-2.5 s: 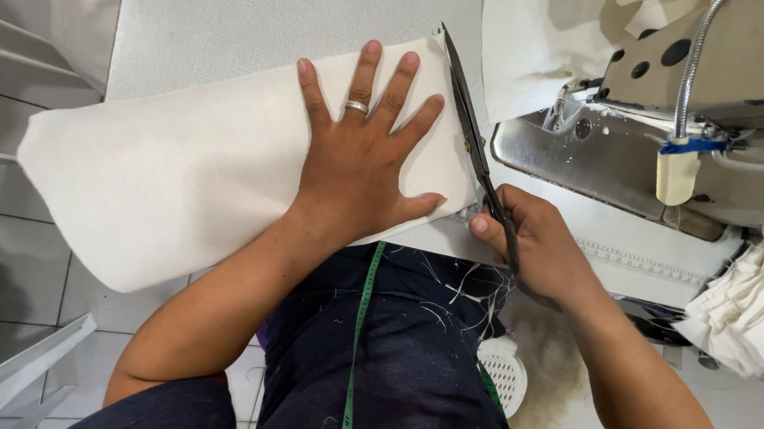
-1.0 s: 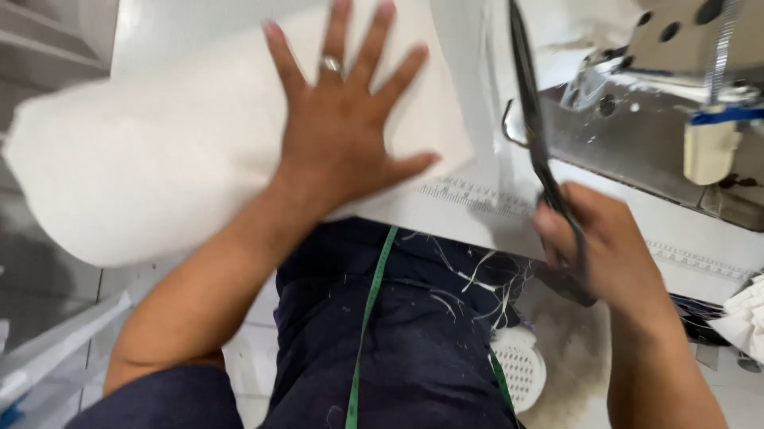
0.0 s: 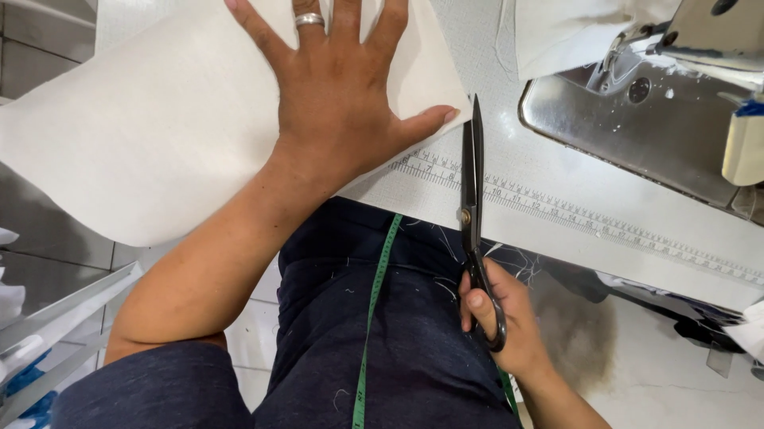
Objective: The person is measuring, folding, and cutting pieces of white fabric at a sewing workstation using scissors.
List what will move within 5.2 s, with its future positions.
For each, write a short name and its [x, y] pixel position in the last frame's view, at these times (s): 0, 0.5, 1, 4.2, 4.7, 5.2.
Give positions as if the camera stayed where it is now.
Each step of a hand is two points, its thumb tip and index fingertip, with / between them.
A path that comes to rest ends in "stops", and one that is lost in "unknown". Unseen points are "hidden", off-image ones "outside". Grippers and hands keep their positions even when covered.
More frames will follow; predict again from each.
black tailor's scissors: [473, 222] [575, 265] [722, 188] [740, 201] stops
large white fabric panel: [227, 107] [265, 67] [276, 49] [344, 80] stops
left hand: [455, 117]/outside [469, 140]/[464, 15] outside unknown
right hand: [468, 290]/[461, 300] [568, 326]/[552, 309] [666, 236]/[711, 219] outside unknown

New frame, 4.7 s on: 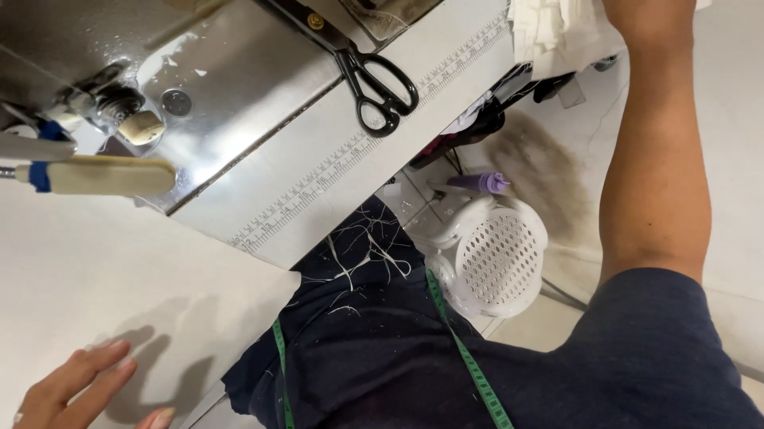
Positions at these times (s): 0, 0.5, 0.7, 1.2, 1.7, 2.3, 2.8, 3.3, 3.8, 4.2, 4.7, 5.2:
black tailor's scissors: [337, 42] [337, 42] [337, 42] [337, 42] [337, 42] [337, 42] [337, 42] [337, 42] [337, 42] [392, 40] [304, 331] [262, 341]
large white fabric panel: [119, 304] [119, 304] [119, 304] [119, 304] [119, 304] [119, 304] [119, 304] [119, 304] [119, 304] [119, 304] [33, 397] [48, 386]
small white fabric piece: hidden hidden [423, 160] [338, 261] [279, 299] [121, 330] [122, 320] [127, 315] [116, 307] [124, 307] [123, 297] [121, 292]
left hand: [170, 405]/[131, 357] [281, 388]/[259, 322] [371, 296]/[338, 211] [305, 263]/[326, 271] [240, 342]/[238, 311] [102, 420]/[118, 411] [62, 372]/[77, 397] [64, 369]/[71, 400] [135, 328]/[154, 323] [136, 341]/[161, 314] [135, 341]/[168, 297] [138, 333]/[168, 292]

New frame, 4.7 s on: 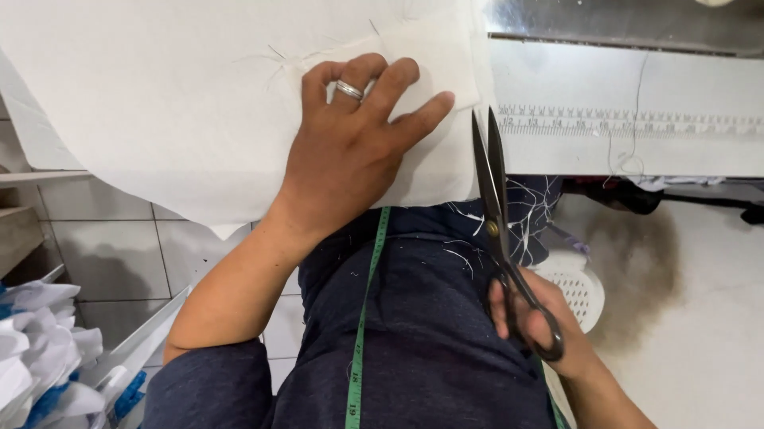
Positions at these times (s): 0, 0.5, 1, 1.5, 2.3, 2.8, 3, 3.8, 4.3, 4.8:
black tailor's scissors: [498, 232] [469, 209] [556, 192] [696, 126] outside stops
large white fabric panel: [233, 83] [238, 87] [173, 3] [173, 3] [173, 3] [173, 3] [173, 3] [173, 3] [206, 20] [264, 51]
small white fabric piece: [406, 66] [411, 59] [381, 87] [368, 103] [359, 10] [363, 15] [377, 29] [395, 28] [410, 37] [442, 73]
left hand: [365, 113]/[440, 100] [373, 108]/[448, 96] [383, 121]/[367, 85] [314, 146]/[313, 157] [251, 6]/[251, 26] [266, 10]/[258, 23] [283, 30]/[271, 8] [312, 42]/[290, 10] [460, 40]/outside [483, 122]/[482, 21]
right hand: [536, 320]/[493, 309] [478, 288]/[457, 287] [575, 284]/[546, 250] [695, 115]/[688, 148] [410, 82]/[450, 16] [422, 76]/[420, 95] [444, 87]/[444, 102] [455, 105]/[454, 110] [479, 143]/[487, 116] [497, 178]/[512, 161]

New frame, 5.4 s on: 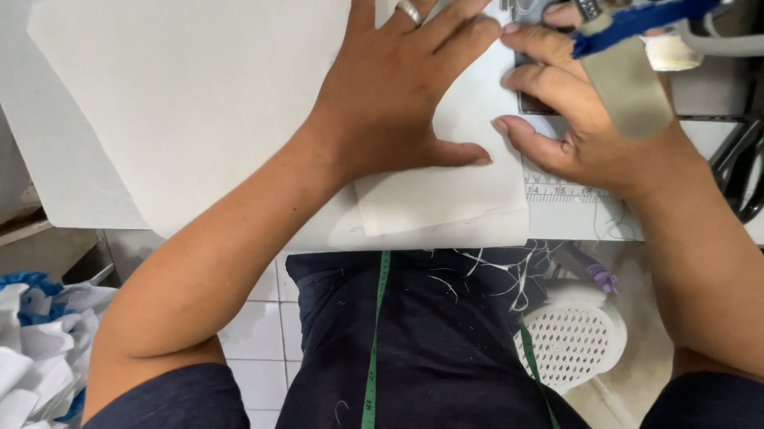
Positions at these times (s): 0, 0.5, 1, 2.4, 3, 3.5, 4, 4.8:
large white fabric panel: [269, 95] [251, 73] [269, 117] hidden outside outside stops
small white fabric piece: [448, 119] [436, 86] [415, 84] hidden hidden hidden hidden hidden
large white fabric panel: hidden hidden hidden hidden hidden hidden [145, 113] [201, 195]
right hand: [496, 116]/[517, 84] [486, 109]/[514, 42] [512, 181]/[503, 161] [557, 112]/[553, 93] [552, 126]/[547, 114] unknown

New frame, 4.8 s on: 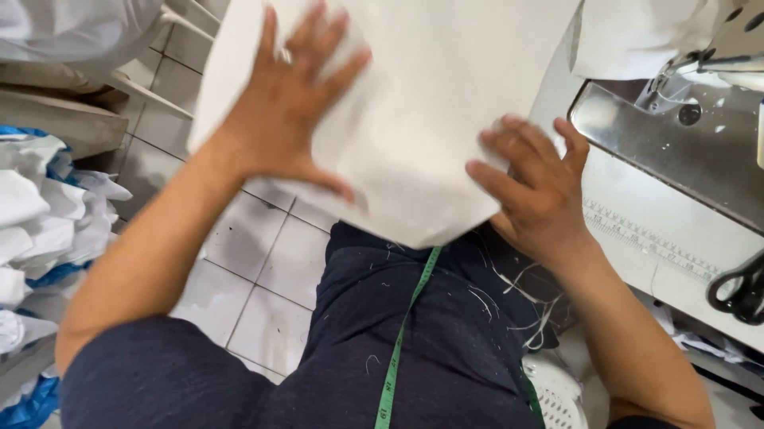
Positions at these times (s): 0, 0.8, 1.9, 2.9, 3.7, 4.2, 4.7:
large white fabric panel: [400, 101] [343, 169] [371, 98] [355, 96] [389, 104] [376, 93] [401, 95]
left hand: [352, 213]/[365, 66] [154, 147]/[162, 137] [234, 78]/[226, 81] [472, 153]/[495, 72] [252, 24]/[256, 13] unknown
right hand: [498, 178]/[476, 167] [530, 216]/[520, 205] [508, 115]/[517, 85] [502, 113]/[512, 77] [518, 113]/[535, 77] [522, 104]/[538, 72] [511, 147]/[540, 71]

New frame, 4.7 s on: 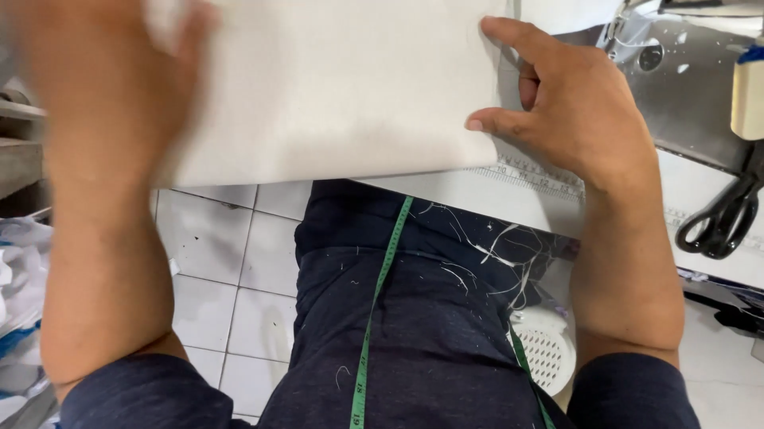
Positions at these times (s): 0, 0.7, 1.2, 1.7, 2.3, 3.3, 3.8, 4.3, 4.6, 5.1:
black tailor's scissors: [740, 197] [749, 164] [692, 215] [483, 183] [473, 147] [491, 243] [489, 244] [477, 223] [470, 221] [592, 209]
large white fabric panel: [334, 83] [277, 81] [250, 118] [242, 119] [237, 107] [249, 98] [257, 100] [261, 98] [262, 100] [260, 93]
right hand: [471, 127]/[491, 29] [722, 229]/[739, 223] [664, 275]/[668, 279] [488, 263]/[497, 264] [467, 222]/[484, 236] [509, 324]/[488, 315] [500, 325]/[486, 317] [474, 299]/[471, 297] [468, 294]/[458, 297] [578, 293]/[566, 281]

